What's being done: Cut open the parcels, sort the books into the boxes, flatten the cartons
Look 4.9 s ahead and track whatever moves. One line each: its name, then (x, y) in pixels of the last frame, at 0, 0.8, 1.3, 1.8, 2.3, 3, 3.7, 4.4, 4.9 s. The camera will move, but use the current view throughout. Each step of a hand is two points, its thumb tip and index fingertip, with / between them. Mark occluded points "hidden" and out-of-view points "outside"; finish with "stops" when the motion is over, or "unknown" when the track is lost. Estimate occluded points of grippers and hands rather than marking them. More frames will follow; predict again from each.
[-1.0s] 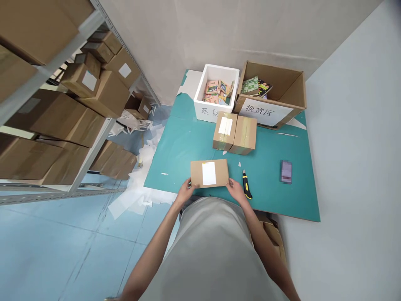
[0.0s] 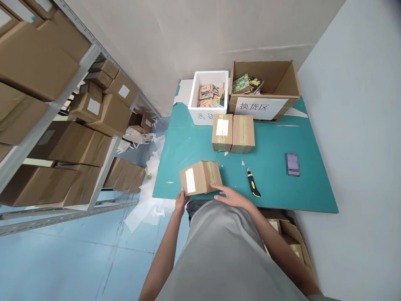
small taped cardboard parcel with white labels: (201, 178) (217, 176) (215, 175) (216, 176) (216, 176) (216, 176) (223, 176) stops
taped cardboard parcel with a white label on top: (222, 132) (222, 132) (222, 132) (222, 132) (234, 130) (238, 127) stops
plain cardboard parcel with yellow tape: (243, 134) (243, 134) (243, 134) (243, 134) (256, 131) (259, 128) stops
black and yellow utility knife: (253, 184) (253, 184) (253, 184) (253, 184) (253, 184) (253, 184) (249, 182) (218, 177) (215, 176)
left hand: (183, 188)/(188, 191) (198, 181)/(196, 177) (198, 175)/(195, 173) (213, 143)/(209, 139) (227, 143)/(226, 137) (230, 142)/(229, 131) (215, 182)/(201, 173) (209, 182)/(208, 173) (209, 182)/(207, 172)
right hand: (214, 197)/(209, 186) (235, 176)/(237, 167) (233, 171)/(235, 166) (245, 145)/(256, 144) (259, 141)/(269, 143) unknown

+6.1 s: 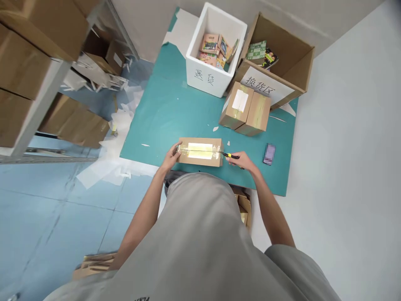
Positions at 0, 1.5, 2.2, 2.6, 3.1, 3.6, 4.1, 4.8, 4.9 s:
small taped cardboard parcel with white labels: (200, 151) (212, 152) (212, 152) (212, 151) (211, 152) stops
black and yellow utility knife: (233, 156) hidden (205, 170) (234, 151) (230, 156) stops
left hand: (182, 150)/(181, 142) (198, 148)/(197, 145) (196, 147)/(196, 142) (196, 145)/(197, 143) (209, 152)/(200, 137) stops

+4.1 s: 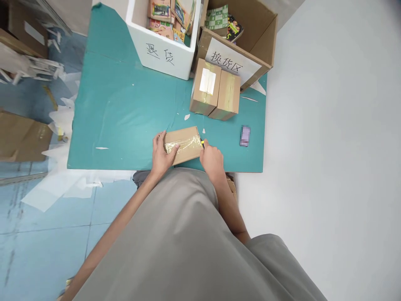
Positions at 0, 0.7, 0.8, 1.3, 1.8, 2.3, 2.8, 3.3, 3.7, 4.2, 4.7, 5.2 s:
small taped cardboard parcel with white labels: (183, 145) (183, 147) (183, 147) (184, 148) (183, 148) (185, 149) (159, 150) (192, 147) stops
black and yellow utility knife: (203, 145) (204, 146) (203, 146) (206, 162) (203, 149) (206, 163) (194, 157) (216, 155) (198, 151) (183, 150) (209, 144) (228, 142)
left hand: (179, 146)/(166, 131) (179, 147)/(168, 132) (179, 147)/(168, 133) (179, 147)/(169, 132) (179, 148)/(168, 134) (179, 149)/(169, 133) (130, 153)/(122, 143) (169, 149)/(168, 143) (173, 156)/(171, 146) (173, 156)/(171, 145) (173, 155)/(171, 145) (169, 155)/(168, 145)
right hand: (204, 150)/(205, 142) (205, 152)/(206, 143) (206, 152)/(205, 144) (208, 168)/(209, 161) (205, 156)/(206, 148) (207, 168)/(209, 162) (190, 148)/(188, 151) (213, 149)/(212, 150) (197, 153)/(196, 148) (184, 152)/(184, 150) (204, 145)/(202, 146) (225, 146)/(223, 144)

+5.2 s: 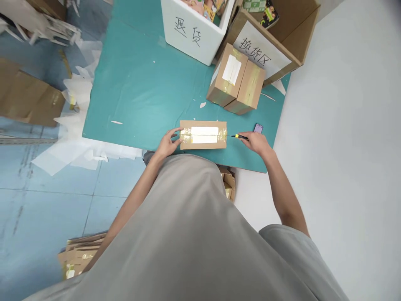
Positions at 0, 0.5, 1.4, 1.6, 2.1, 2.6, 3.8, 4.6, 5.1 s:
small taped cardboard parcel with white labels: (203, 135) (188, 133) (200, 132) (201, 131) (201, 132) (201, 134) (201, 133) (202, 135) (202, 139)
black and yellow utility knife: (242, 137) (216, 142) (206, 142) (195, 143) (187, 141) (188, 146) (229, 141) (230, 142) (234, 147)
left hand: (182, 140)/(182, 130) (162, 140)/(161, 130) (187, 124)/(184, 119) (187, 124)/(183, 119) (187, 126)/(183, 120) (186, 128)/(185, 124) (193, 127)/(186, 116) (193, 128)/(187, 119) (196, 130)/(190, 121)
right hand: (239, 140)/(236, 138) (212, 141)/(213, 144) (204, 144)/(203, 135) (195, 145)/(193, 135) (192, 148)/(190, 140) (194, 155)/(188, 152) (221, 145)/(222, 138) (223, 149)/(225, 141) (224, 152)/(227, 145)

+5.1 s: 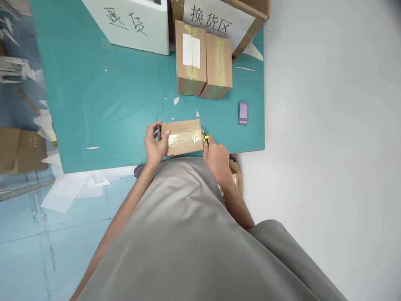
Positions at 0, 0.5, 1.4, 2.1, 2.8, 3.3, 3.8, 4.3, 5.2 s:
small taped cardboard parcel with white labels: (182, 138) (182, 137) (182, 137) (182, 135) (185, 137) (184, 130) (182, 126) (181, 130) (179, 130)
black and yellow utility knife: (207, 140) (206, 145) (208, 145) (220, 150) (213, 133) stops
left hand: (170, 131)/(162, 123) (170, 131)/(162, 123) (169, 131)/(162, 123) (168, 129)/(160, 121) (175, 159)/(163, 138) (172, 148)/(158, 147) (169, 140)/(167, 131) (169, 132)/(160, 128) (158, 137)/(158, 133)
right hand: (207, 145)/(210, 136) (208, 151)/(210, 144) (210, 149)/(209, 149) (218, 139)/(216, 138) (202, 131)/(203, 129) (198, 127)/(202, 128) (195, 125)/(200, 131) (197, 131)/(208, 126) (204, 127)/(210, 114)

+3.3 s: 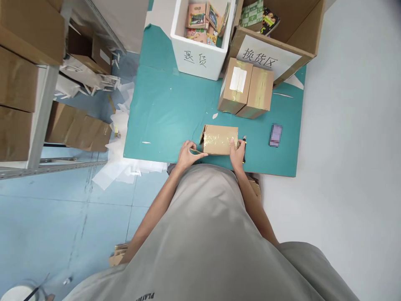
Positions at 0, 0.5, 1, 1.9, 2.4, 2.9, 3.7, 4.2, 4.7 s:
small taped cardboard parcel with white labels: (220, 140) (219, 138) (217, 140) (217, 140) (191, 138) (190, 137) (190, 118) (183, 120) (163, 119)
left hand: (207, 154)/(196, 151) (207, 147)/(206, 139) (209, 140)/(201, 136) (201, 143)/(199, 140) (174, 142)/(173, 140) (173, 141)/(173, 140) (160, 119)/(171, 124) (171, 132)/(172, 130) (162, 132)/(165, 133)
right hand: (232, 140)/(235, 142) (230, 139)/(233, 144) (231, 143)/(240, 141) (239, 141)/(245, 131) (209, 133)/(211, 129) (213, 135)/(211, 132) (214, 108)/(208, 112) (196, 123)/(199, 125) (155, 127)/(155, 144)

